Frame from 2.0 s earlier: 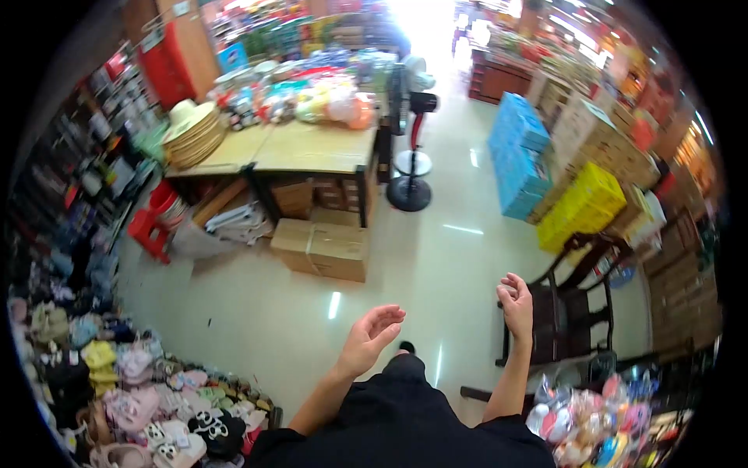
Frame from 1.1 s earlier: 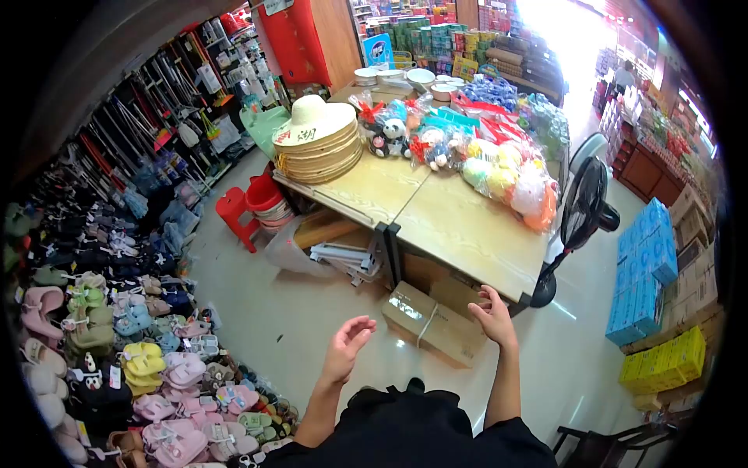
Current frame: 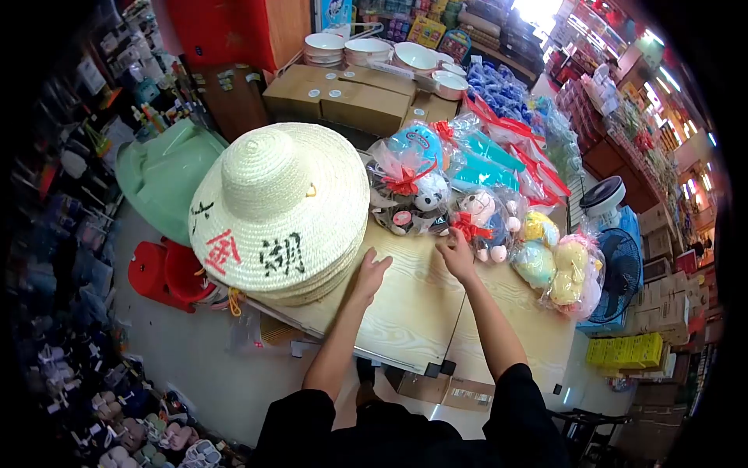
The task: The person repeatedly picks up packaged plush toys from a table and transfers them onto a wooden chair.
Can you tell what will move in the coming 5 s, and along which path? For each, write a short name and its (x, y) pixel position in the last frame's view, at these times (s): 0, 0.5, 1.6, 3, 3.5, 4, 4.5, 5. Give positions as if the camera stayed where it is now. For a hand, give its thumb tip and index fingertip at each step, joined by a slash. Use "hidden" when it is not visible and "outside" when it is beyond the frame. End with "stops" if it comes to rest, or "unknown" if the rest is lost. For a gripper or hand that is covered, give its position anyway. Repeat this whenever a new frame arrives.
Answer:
bagged panda plush toys: (413, 199) (411, 197) (494, 305) outside outside outside (598, 457) (590, 451)
left hand: (391, 258)/(374, 250) (389, 218)/(383, 212) (468, 319)/(463, 304) outside outside outside/(608, 464) (600, 454)/(600, 451) (590, 450)/(589, 447)
right hand: (438, 246)/(449, 230) (436, 218)/(444, 204) (502, 349)/(511, 334) outside outside outside (588, 467)/(587, 466) (580, 460)/(580, 460)

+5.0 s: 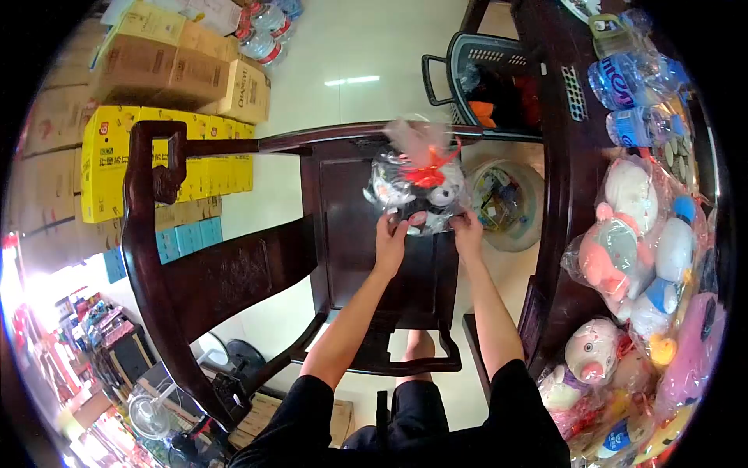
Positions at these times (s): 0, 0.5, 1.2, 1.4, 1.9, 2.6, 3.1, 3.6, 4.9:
left hand: (405, 222)/(395, 212) (354, 338)/(342, 312) outside outside outside outside outside outside outside
right hand: (451, 221)/(455, 205) (421, 282)/(431, 252) outside outside outside outside outside outside outside

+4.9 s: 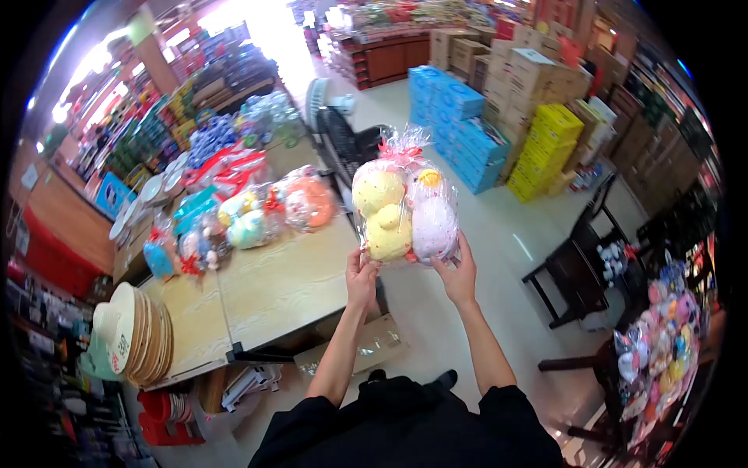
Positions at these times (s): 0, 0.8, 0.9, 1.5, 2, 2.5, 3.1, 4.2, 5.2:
bagged yellow and lilac duck plushes: (404, 211) (597, 276) (602, 272) (617, 259) (620, 238) (607, 233) (596, 234) stops
left hand: (377, 264)/(368, 249) (572, 282)/(574, 271) (578, 276)/(580, 265) (602, 250)/(603, 244) (617, 228)/(614, 226) (601, 228)/(600, 223) (596, 236)/(591, 231) (572, 259)/(565, 259) (410, 286)/(406, 284)
right hand: (436, 259)/(459, 231) (598, 313)/(616, 312) (604, 306)/(620, 305) (623, 282)/(625, 286) (629, 256)/(631, 260) (615, 244)/(619, 246) (602, 245)/(605, 247) (560, 271)/(559, 266) (421, 260)/(418, 251)

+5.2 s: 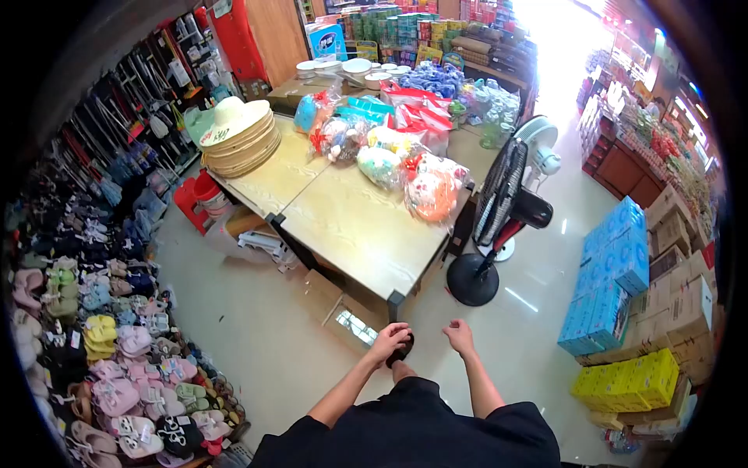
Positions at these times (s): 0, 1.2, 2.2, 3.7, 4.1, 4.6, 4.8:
bagged orange and white plush toys: (431, 191) (430, 191) (394, 265) outside outside outside outside
left hand: (405, 330)/(407, 326) (412, 212)/(415, 216) (354, 279)/(369, 265) outside outside outside outside
right hand: (443, 329)/(453, 321) (434, 214)/(436, 216) (394, 324)/(410, 324) outside outside outside outside

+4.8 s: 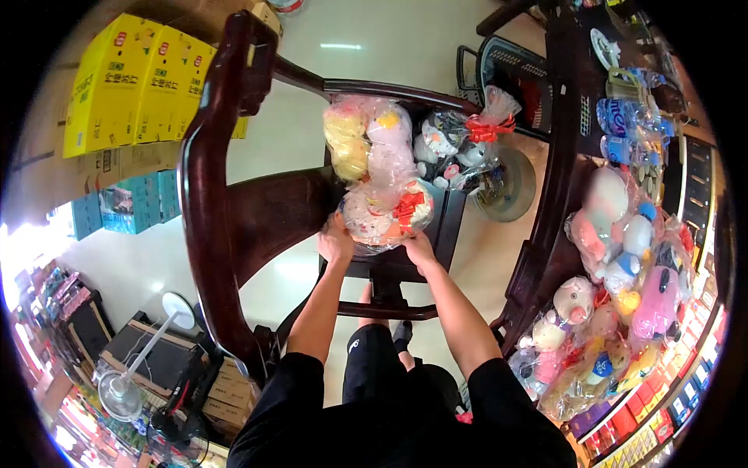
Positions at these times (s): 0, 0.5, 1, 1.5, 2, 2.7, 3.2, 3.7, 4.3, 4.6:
bagged mint and yellow plush toys: (214, 464) (214, 464) (214, 464) (214, 464) (214, 464) (214, 464) (214, 464) (213, 465) outside outside
left hand: (345, 228)/(335, 214) (348, 236)/(335, 217) (372, 370)/(368, 361) (334, 443)/(325, 435) (291, 464)/(289, 457) outside outside outside/(222, 467) outside outside
right hand: (401, 238)/(403, 230) (409, 260)/(418, 238) (413, 375)/(415, 355) (393, 452)/(390, 440) outside/(294, 461) outside/(243, 466) (215, 467)/(213, 458) (213, 466)/(211, 458) outside outside

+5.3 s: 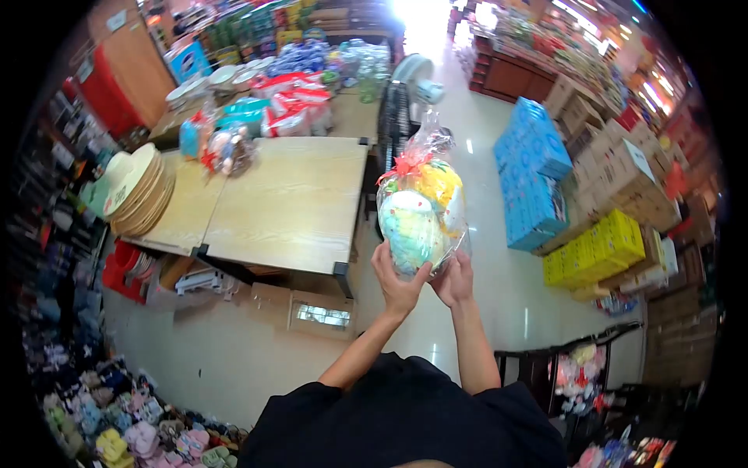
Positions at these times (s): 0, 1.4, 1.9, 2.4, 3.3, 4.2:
bagged mint and yellow plush toys: (421, 219) (589, 441) (588, 413) (575, 403) (558, 405) (558, 405)
left hand: (429, 267)/(388, 241) (568, 456)/(585, 442) (578, 414)/(588, 403) (570, 399)/(578, 394) (562, 398)/(565, 388) (472, 423)/(464, 413)
right hand: (458, 249)/(436, 238) (580, 458)/(580, 446) (584, 421)/(580, 417) (568, 410)/(563, 408) (558, 413)/(550, 417) (500, 430)/(497, 428)

